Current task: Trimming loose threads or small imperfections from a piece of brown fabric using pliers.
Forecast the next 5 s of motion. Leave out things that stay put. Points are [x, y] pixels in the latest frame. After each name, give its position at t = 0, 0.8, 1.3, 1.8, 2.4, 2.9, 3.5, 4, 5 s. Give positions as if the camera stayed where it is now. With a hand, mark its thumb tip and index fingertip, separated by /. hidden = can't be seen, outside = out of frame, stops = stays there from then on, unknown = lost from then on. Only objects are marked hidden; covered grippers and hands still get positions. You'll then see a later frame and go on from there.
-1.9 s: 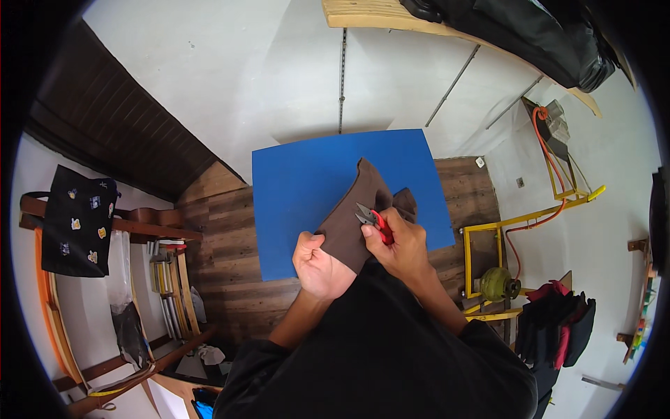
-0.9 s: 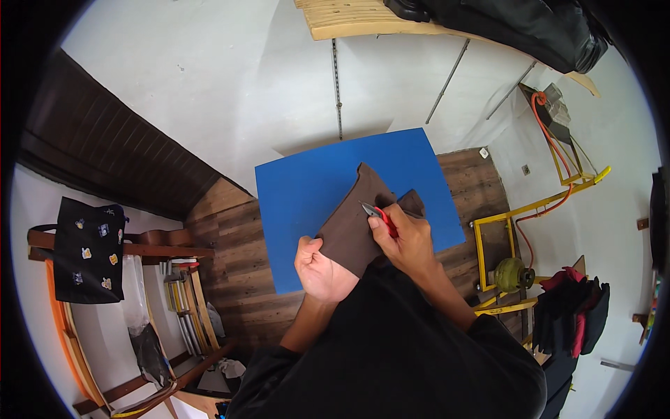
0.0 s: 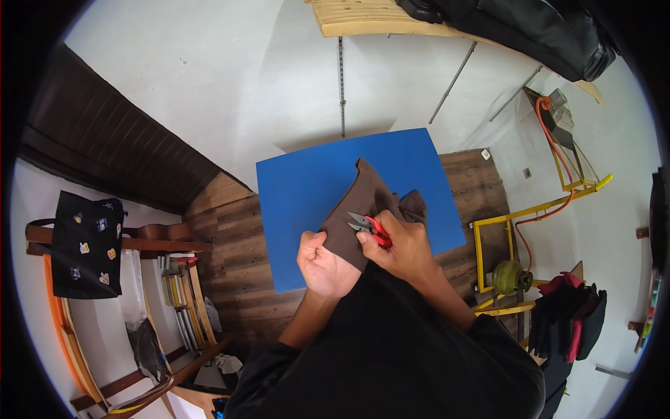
brown fabric: [357, 206] [377, 215] [382, 228] [381, 204] [344, 204] [340, 231] [351, 227] [359, 225] [369, 200]
red-handled thread snips: [373, 228] [373, 248] [430, 183] [496, 151] [435, 222] [387, 189] [391, 197] [384, 218] [380, 241]
left hand: [314, 232]/[346, 204] [306, 222]/[360, 195] [363, 220]/[376, 201] [329, 160]/[317, 171] [301, 107]/[301, 105] [345, 166]/[368, 139] [384, 173]/[399, 163] [379, 163]/[395, 151] [356, 135]/[359, 144]
right hand: [361, 234]/[379, 231] [367, 253]/[382, 247] [413, 181]/[417, 188] [449, 153]/[480, 157] [381, 212]/[412, 216] [372, 202]/[393, 185] [377, 203]/[397, 201] [380, 229]/[394, 219] [375, 246]/[389, 240]

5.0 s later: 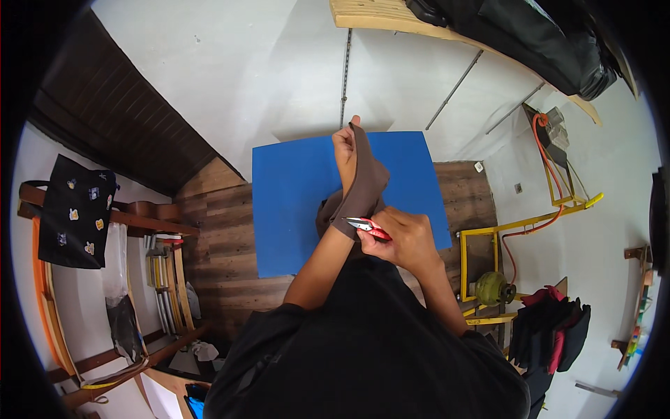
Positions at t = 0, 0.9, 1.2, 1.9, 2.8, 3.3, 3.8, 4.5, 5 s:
brown fabric: [362, 189] [360, 185] [357, 203] [344, 204] [353, 200] [357, 201] [359, 204] [363, 206] [365, 204]
red-handled thread snips: [370, 227] [373, 229] [386, 219] [370, 227] [375, 225] [379, 228] [381, 231] stops
left hand: [357, 125]/[358, 135] [344, 134]/[341, 130] [325, 161]/[331, 172] [332, 225]/[341, 228] [351, 226]/[346, 230] [358, 228]/[346, 233] [355, 230]/[350, 231] [360, 233]/[351, 229] [361, 229]/[359, 227]
right hand: [364, 233]/[379, 227] [351, 227]/[373, 217] [360, 221]/[378, 213] [356, 237]/[374, 224] [363, 235]/[384, 224] [368, 236]/[391, 229] [369, 242]/[390, 231] stops

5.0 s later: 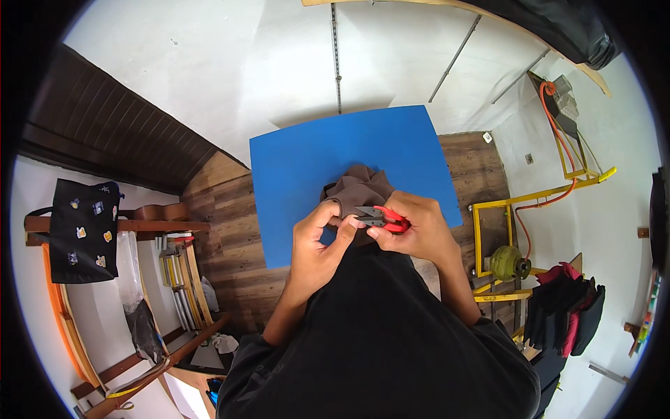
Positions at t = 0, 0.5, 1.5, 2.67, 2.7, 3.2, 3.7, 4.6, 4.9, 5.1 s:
brown fabric: [357, 191] [350, 192] [343, 186] [350, 188] [350, 189] [350, 197] [356, 199] [354, 200] [350, 199] [348, 198]
red-handled thread snips: [383, 218] [385, 214] [370, 209] [378, 212] [378, 212] [386, 219] [391, 221] [392, 223] [393, 220] [387, 220]
left hand: [354, 219]/[353, 216] [347, 218]/[349, 215] [340, 214]/[342, 211] [350, 216]/[346, 216] [351, 217]/[347, 217] [353, 224]/[354, 223] [361, 228]/[360, 228] [359, 228]/[355, 228] [356, 226]/[351, 226] [352, 224]/[344, 226]
right hand: [371, 230]/[393, 218] [371, 226]/[392, 213] [356, 221]/[376, 209] [361, 222]/[381, 212] [362, 222]/[382, 213] [369, 230]/[391, 221] [376, 233]/[394, 224] [380, 234]/[399, 221] [379, 230]/[398, 219] [373, 230]/[393, 218]

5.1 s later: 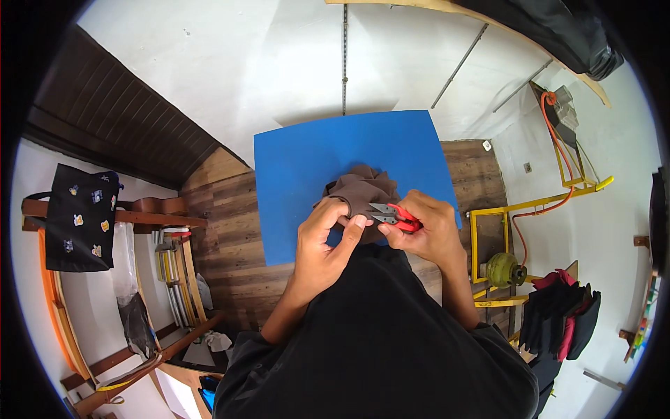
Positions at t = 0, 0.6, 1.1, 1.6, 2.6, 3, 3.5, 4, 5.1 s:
red-handled thread snips: [396, 216] [396, 211] [396, 209] [396, 213] [395, 215] [393, 216] [394, 212] [391, 213] [384, 206]
left hand: [362, 218]/[355, 220] [362, 214]/[356, 214] [367, 215]/[361, 216] [369, 215]/[362, 215] [367, 215]/[363, 216] [367, 215]/[363, 217] [357, 212]/[359, 210] [351, 208]/[357, 206] [353, 203]/[358, 200]
right hand: [382, 225]/[401, 214] [382, 222]/[400, 210] [382, 219]/[400, 207] [383, 224]/[401, 212] [381, 226]/[400, 217] [381, 223]/[400, 216] [378, 220]/[398, 214] [376, 220]/[396, 211] [371, 212]/[390, 206]

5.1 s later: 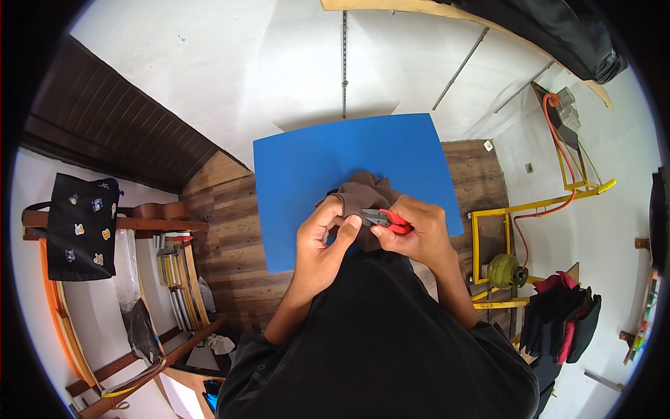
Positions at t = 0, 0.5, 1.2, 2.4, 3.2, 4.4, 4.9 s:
brown fabric: [362, 198] [362, 198] [371, 203] [377, 210] [388, 214] [367, 203] [365, 200]
red-handled thread snips: [387, 220] [395, 216] [393, 227] [413, 227] [450, 190] [413, 201] [413, 186]
left hand: [356, 219]/[361, 215] [357, 217]/[361, 214] [365, 223]/[369, 219] [376, 232]/[379, 227] [366, 231]/[375, 215] [338, 212]/[352, 190] [334, 201]/[344, 188]
right hand: [374, 227]/[392, 220] [381, 226]/[400, 220] [379, 234]/[399, 238] [392, 239]/[413, 236] [442, 178]/[425, 177] [392, 188]/[392, 187] [381, 187]/[390, 179]

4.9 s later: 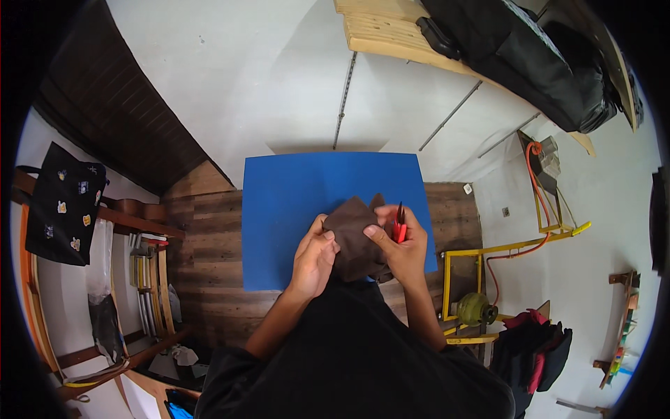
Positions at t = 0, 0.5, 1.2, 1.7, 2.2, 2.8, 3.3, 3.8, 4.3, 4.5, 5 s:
brown fabric: [355, 235] [372, 239] [430, 212] [424, 207] [425, 258] [415, 281] [407, 274] [458, 241] [426, 209] [431, 191] [445, 206]
red-handled thread snips: [400, 226] [416, 235] [591, 242] [575, 222] hidden hidden hidden hidden hidden hidden hidden
left hand: [326, 233]/[336, 221] [387, 237]/[379, 223] [292, 181]/[298, 168] [284, 197]/[283, 188] [373, 247]/[363, 233] [421, 280]/[451, 233] [362, 263]/[408, 253] [388, 250]/[393, 227] [257, 149]/[276, 155] [250, 130]/[275, 138] [331, 218]/[320, 196]
right hand: [371, 225]/[379, 217] [387, 236]/[395, 227] [590, 217]/[590, 215] [578, 199]/[577, 195] [523, 218]/[519, 201] [465, 252]/[454, 270] [475, 276]/[465, 282] [562, 235]/[567, 225] [581, 233]/[592, 213] [578, 226]/[588, 209] [570, 222]/[578, 207]

